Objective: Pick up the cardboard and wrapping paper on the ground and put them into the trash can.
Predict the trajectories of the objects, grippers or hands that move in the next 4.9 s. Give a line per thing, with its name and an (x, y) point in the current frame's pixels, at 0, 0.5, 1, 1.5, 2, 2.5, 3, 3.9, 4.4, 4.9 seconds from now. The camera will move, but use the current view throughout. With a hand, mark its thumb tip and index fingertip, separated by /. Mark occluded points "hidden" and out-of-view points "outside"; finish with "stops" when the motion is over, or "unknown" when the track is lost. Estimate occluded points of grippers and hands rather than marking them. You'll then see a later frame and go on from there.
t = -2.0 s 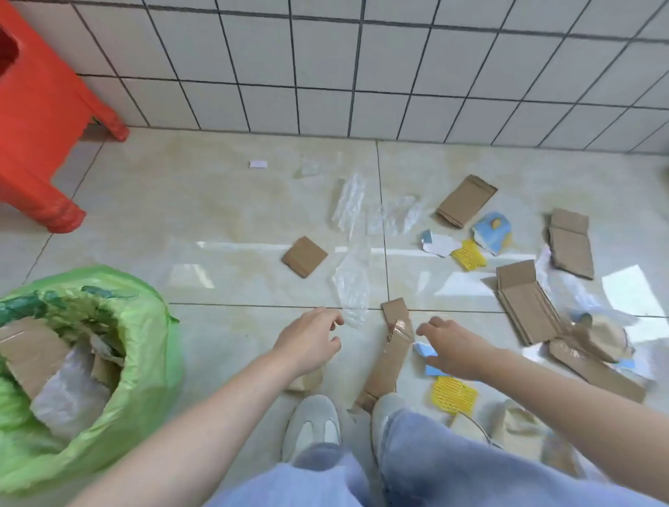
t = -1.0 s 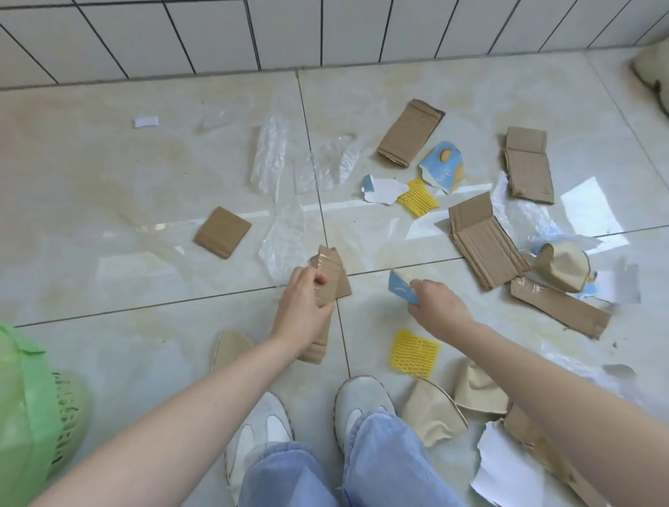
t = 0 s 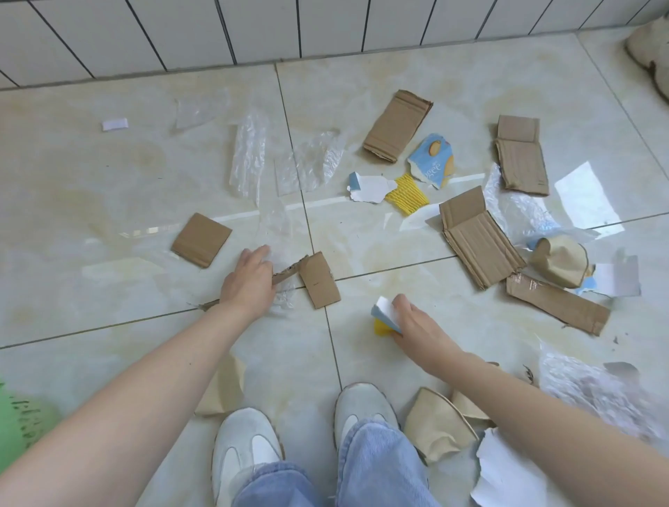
long taped cardboard strip: (276, 278) (257, 231) (257, 153) (267, 180) (247, 170) (333, 169) (324, 205) outside outside outside
small blue paper scrap: (386, 313) (391, 217) (370, 160) hidden hidden hidden hidden hidden hidden hidden
yellow mesh wrapper: (383, 327) (383, 230) (366, 175) (347, 211) (371, 210) (375, 222) (370, 234) (264, 232) outside outside
white and blue paper scrap: (370, 187) (370, 187) (370, 187) (345, 191) (371, 186) (377, 201) (373, 213) (254, 166) hidden hidden
yellow mesh wrapper: (407, 194) (407, 194) (407, 194) (407, 194) (399, 193) (393, 191) (365, 190) (254, 186) outside outside
clear plastic wrapper: (278, 293) (278, 235) (277, 179) (275, 199) (267, 197) (356, 177) (346, 200) (93, 189) outside outside
narrow clear plastic wrapper: (248, 155) (248, 155) (248, 155) (267, 169) hidden hidden hidden hidden hidden hidden
crinkled clear plastic wrapper: (311, 161) (311, 161) (311, 161) (311, 161) (311, 161) (363, 172) (354, 198) hidden hidden hidden
left hand: (268, 282)/(268, 280) (244, 248)/(252, 233) (267, 168)/(247, 155) (248, 194)/(251, 196) (261, 181)/(226, 144) (345, 181)/(328, 159) (325, 222)/(325, 212) (92, 249)/(58, 227) outside outside
right hand: (402, 329)/(400, 317) (392, 235)/(400, 230) (368, 180)/(382, 167) (352, 221)/(362, 193) (374, 216)/(384, 197) (379, 229)/(394, 206) (381, 242)/(389, 221) (248, 232)/(271, 208) outside outside

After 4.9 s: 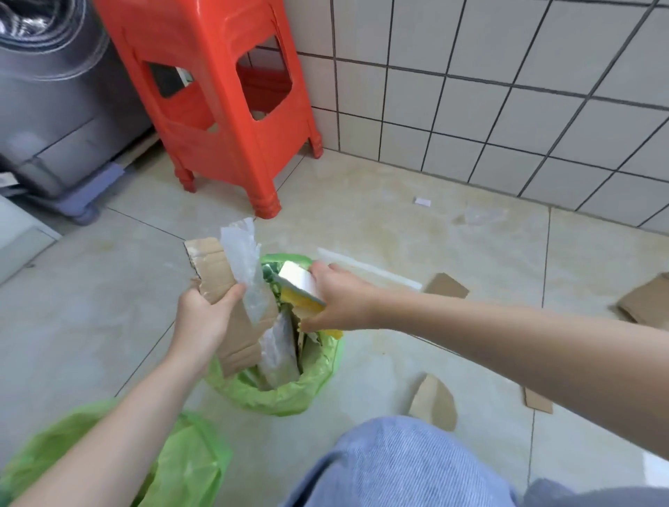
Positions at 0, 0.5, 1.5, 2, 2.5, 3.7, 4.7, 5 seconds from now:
long taped cardboard strip: (225, 298) (244, 327) (262, 323) (262, 321) (273, 377) hidden hidden hidden
yellow mesh wrapper: (301, 300) (281, 313) (277, 315) (269, 336) (288, 346) hidden hidden hidden
white and blue paper scrap: (299, 279) (279, 333) (276, 340) (300, 349) (300, 349) hidden hidden hidden
clear plastic wrapper: (244, 261) (229, 291) (233, 334) (233, 328) hidden hidden hidden hidden
small clear plastic film: (481, 215) (481, 215) (481, 215) (481, 215) (481, 215) (481, 215) (481, 242) (486, 264)
left hand: (241, 282)/(235, 282) (247, 330)/(239, 333) (256, 346)/(245, 337) (264, 351)/(262, 343) (329, 281)/(331, 280) (440, 213)/(436, 196) (416, 228)/(420, 225) (422, 237)/(421, 236)
right hand: (299, 325)/(312, 284) (277, 349)/(299, 309) (299, 329)/(284, 298) (273, 345)/(279, 311) (446, 304)/(436, 286) (481, 228)/(487, 208) (490, 246)/(487, 239) (492, 257)/(492, 257)

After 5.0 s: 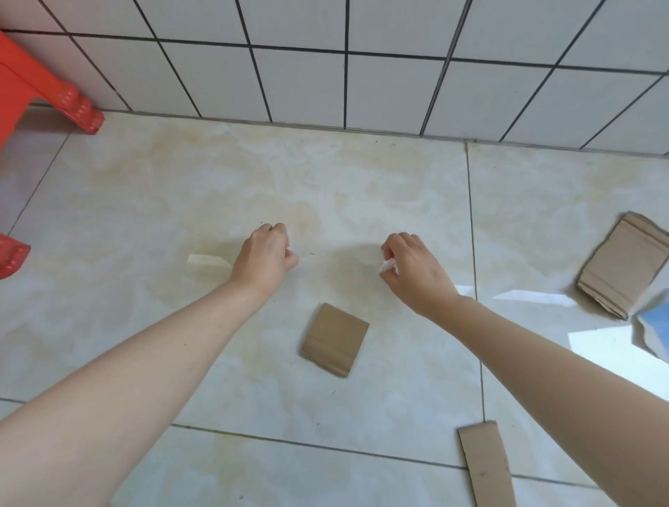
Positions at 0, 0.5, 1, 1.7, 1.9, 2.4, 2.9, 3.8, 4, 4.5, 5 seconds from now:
small white paper slip: hidden (313, 354) hidden hidden hidden hidden hidden (645, 289) (579, 286) (400, 443) hidden
small clear plastic film: (388, 266) (461, 337) (507, 445) (470, 438) (500, 425) outside outside outside (663, 331) (591, 434) hidden
square cardboard piece: (334, 340) (334, 340) (335, 336) (342, 347) (355, 353) (512, 365) (601, 264) (520, 300) (502, 307) (360, 397) outside
small rectangular cardboard piece: (487, 465) (487, 465) (481, 470) (461, 450) (486, 435) outside outside outside (652, 335) (578, 445) hidden
folded cardboard rectangle: (624, 264) (624, 264) (624, 264) (624, 264) (624, 264) (624, 264) (628, 262) (594, 279) (534, 288) (398, 389) hidden
blue biscuit-print wrapper scrap: (655, 329) (655, 329) (655, 329) (655, 329) (655, 329) (655, 329) (649, 323) (643, 354) (615, 344) (538, 444) outside
left hand: (278, 249)/(279, 245) (290, 338)/(313, 332) (360, 371)/(325, 372) (352, 366)/(334, 335) (366, 376)/(349, 350) (571, 414)/(523, 352) (651, 283)/(594, 245) (631, 318)/(584, 270) (585, 316)/(521, 271) (460, 449)/(357, 355) unknown
right hand: (392, 260)/(391, 258) (462, 354)/(454, 332) (502, 462)/(519, 435) (478, 461)/(485, 432) (496, 453)/(505, 435) outside outside (656, 325)/outside (621, 356)/outside outside/(582, 356) unknown

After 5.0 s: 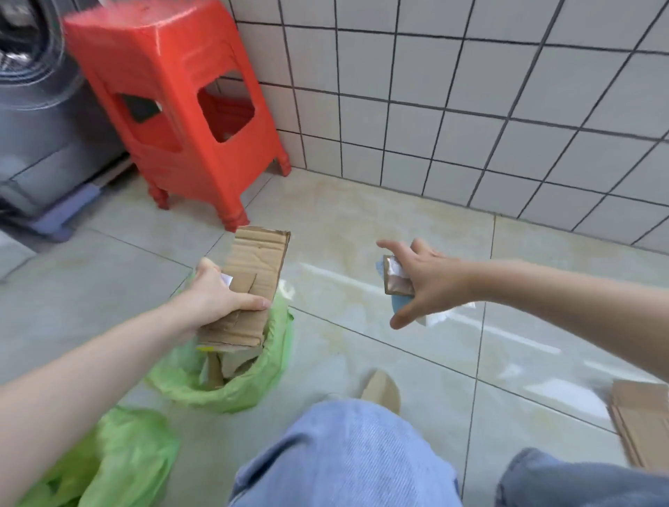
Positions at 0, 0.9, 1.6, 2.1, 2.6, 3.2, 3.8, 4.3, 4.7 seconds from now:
small white paper slip: (226, 279) hidden hidden (210, 324) hidden hidden hidden hidden hidden
small clear plastic film: (395, 269) (267, 312) (224, 292) (217, 313) hidden hidden hidden hidden hidden
small rectangular cardboard piece: (395, 280) (265, 322) (218, 297) hidden hidden hidden hidden hidden hidden
folded cardboard rectangle: (249, 284) (167, 358) (184, 367) (192, 364) (185, 354) hidden hidden hidden hidden
blue biscuit-print wrapper scrap: (403, 303) (297, 343) (228, 334) (226, 352) (223, 333) hidden hidden hidden hidden
left hand: (271, 300)/(226, 273) (168, 361)/(174, 331) (213, 349)/(192, 325) (200, 346)/(199, 327) (204, 308)/(207, 296) (413, 290)/(418, 290) (634, 366)/(639, 370) outside outside
right hand: (386, 325)/(375, 239) (268, 343)/(268, 303) (203, 311)/(238, 284) (228, 329)/(239, 319) (243, 307)/(257, 297) (535, 314)/(525, 310) outside outside outside

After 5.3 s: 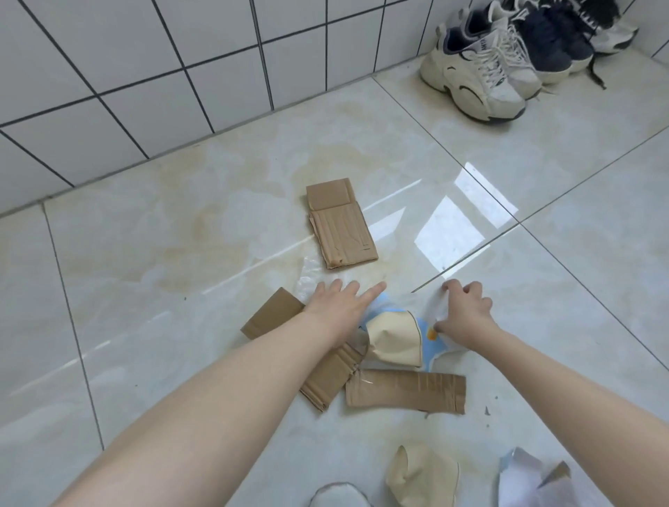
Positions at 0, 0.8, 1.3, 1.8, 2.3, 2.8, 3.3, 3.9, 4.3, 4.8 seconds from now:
crumpled translucent plastic wrap: (311, 276) (296, 281) (264, 367) (282, 335) (234, 377) (267, 366) (306, 408) (325, 439) (321, 436) (269, 402)
large creased cardboard piece: (314, 355) (314, 355) (314, 355) (276, 357) (277, 364) (297, 347) (341, 391) (353, 406) (349, 409) (291, 374)
torn white carton scrap: (444, 332) (420, 300) (436, 350) (440, 366) (426, 374) (429, 359) (431, 342) (516, 453) (516, 479) (493, 409)
flattened blue carton: (385, 308) (385, 308) (385, 308) (385, 308) (375, 330) (358, 361) (398, 325) (475, 454) (463, 459) (447, 401)
flat cardboard strip: (406, 391) (406, 391) (406, 391) (406, 391) (406, 391) (391, 428) (404, 404) (419, 430) (385, 432) (370, 383)
crushed tan paper cup: (395, 338) (395, 338) (393, 367) (397, 403) (397, 403) (387, 421) (391, 457) stops
left hand: (348, 314)/(380, 278) (301, 254)/(285, 261) (278, 337)/(288, 296) (264, 354)/(290, 300) (263, 366)/(254, 341) (294, 345)/(278, 344) (334, 391)/(324, 382) (342, 410)/(323, 394) (344, 413)/(330, 389) (289, 383)/(279, 365)
right hand: (440, 327)/(449, 293) (445, 272)/(420, 280) (446, 311)/(434, 299) (412, 355)/(440, 302) (397, 353)/(399, 324) (363, 370)/(385, 347) (394, 306)/(403, 308) (445, 425)/(426, 400) (437, 421)/(421, 397) (432, 370)/(435, 360)

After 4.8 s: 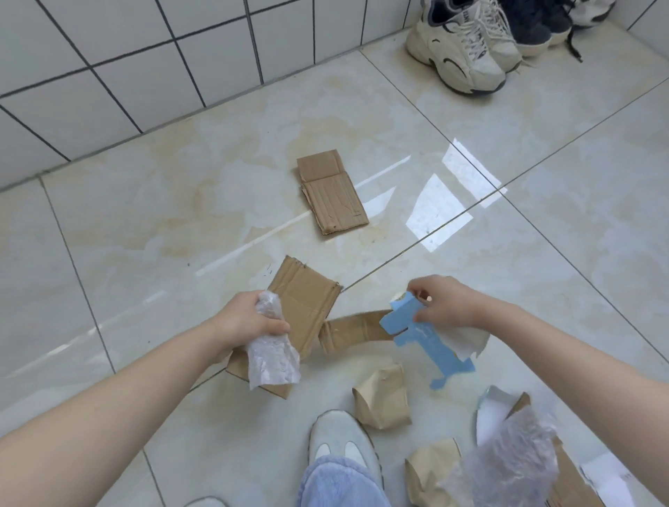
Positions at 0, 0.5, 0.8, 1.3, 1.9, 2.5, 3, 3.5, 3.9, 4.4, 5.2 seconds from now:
crumpled translucent plastic wrap: (272, 348) (100, 403) outside hidden hidden hidden outside hidden hidden hidden hidden
large creased cardboard piece: (291, 319) outside hidden hidden hidden hidden hidden hidden hidden hidden hidden
torn white carton scrap: (466, 341) (388, 336) (194, 427) hidden hidden hidden outside outside outside hidden outside
flattened blue carton: (429, 340) (305, 373) hidden hidden hidden hidden hidden hidden hidden hidden hidden
flat cardboard strip: (361, 330) (202, 321) hidden hidden hidden hidden hidden hidden hidden hidden hidden
left hand: (288, 331)/(279, 316) (105, 366)/(93, 349) outside unknown
right hand: (416, 316)/(418, 307) (333, 289)/(328, 281) outside unknown

